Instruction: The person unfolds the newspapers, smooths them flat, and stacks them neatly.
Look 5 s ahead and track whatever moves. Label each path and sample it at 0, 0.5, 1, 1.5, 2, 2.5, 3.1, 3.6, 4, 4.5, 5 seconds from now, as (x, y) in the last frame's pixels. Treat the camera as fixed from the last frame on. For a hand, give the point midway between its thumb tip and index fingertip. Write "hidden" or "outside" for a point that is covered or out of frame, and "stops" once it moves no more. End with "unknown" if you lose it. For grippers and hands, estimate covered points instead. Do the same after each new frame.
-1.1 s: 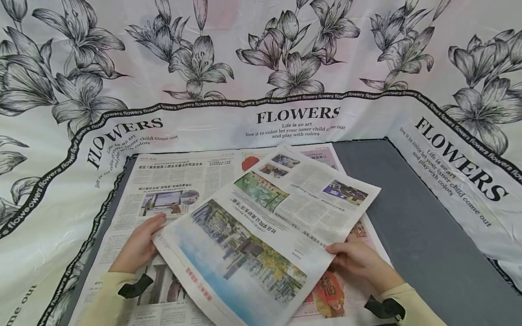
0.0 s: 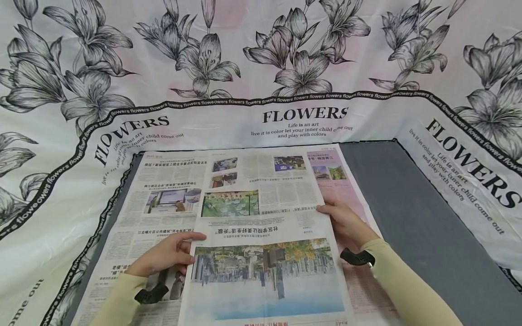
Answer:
newspaper with blue cityscape photo: (263, 225) (263, 221) (266, 222) (263, 222) (263, 221) (263, 221) (269, 227) (236, 222) (215, 226) (236, 225) (248, 223)
left hand: (207, 247) (209, 244) (232, 220) (333, 246) (341, 255) (334, 248) (282, 200) (176, 190) (120, 196) (111, 220) (131, 241)
right hand: (317, 201) (323, 204) (328, 223) (330, 241) (330, 243) (329, 241) (328, 239) (329, 238) (333, 234) (368, 228) (382, 234)

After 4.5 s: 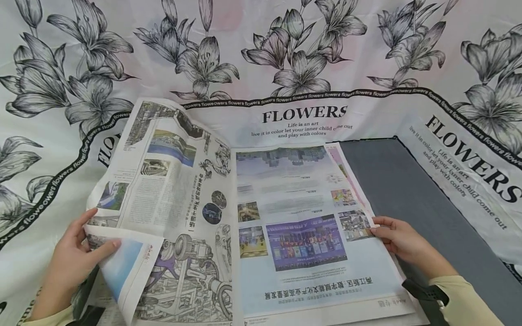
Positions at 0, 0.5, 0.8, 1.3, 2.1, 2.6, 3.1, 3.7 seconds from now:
newspaper with blue cityscape photo: (237, 225) (249, 222) (253, 222) (254, 225) (253, 225) (252, 226) (251, 226) hidden
left hand: (114, 221) (134, 241) (135, 244) (121, 243) (119, 262) (114, 262) (112, 264) unknown
right hand: (369, 225) (383, 231) (385, 234) (386, 235) (386, 236) (386, 233) (384, 231) unknown

